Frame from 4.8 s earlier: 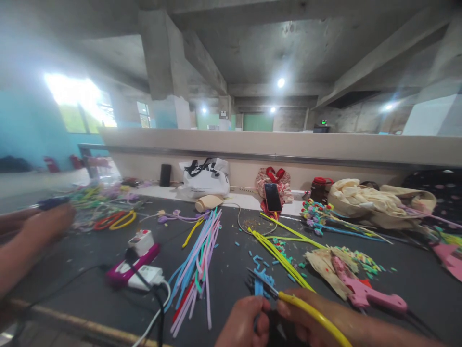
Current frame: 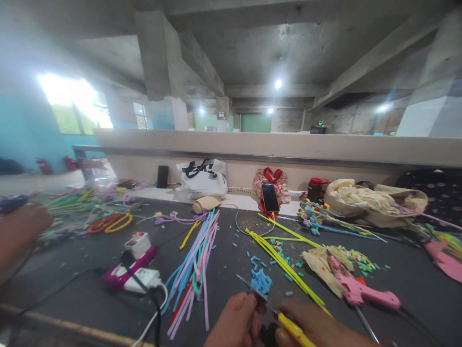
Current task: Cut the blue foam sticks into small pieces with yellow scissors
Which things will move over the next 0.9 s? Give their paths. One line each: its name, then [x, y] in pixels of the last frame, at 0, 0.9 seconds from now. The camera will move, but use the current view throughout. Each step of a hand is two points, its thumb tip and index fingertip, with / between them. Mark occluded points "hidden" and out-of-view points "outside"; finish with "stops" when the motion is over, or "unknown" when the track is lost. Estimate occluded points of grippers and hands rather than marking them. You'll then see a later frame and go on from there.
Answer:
left hand: [258, 291]/[261, 315] [264, 297]/[268, 297]

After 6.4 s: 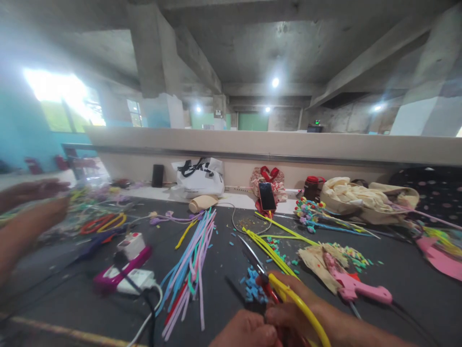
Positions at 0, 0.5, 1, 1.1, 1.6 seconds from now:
right hand: [269, 316]/[261, 293] [268, 324]/[264, 302] [269, 320]/[261, 294] [270, 322]/[258, 290] [270, 314]/[258, 282]

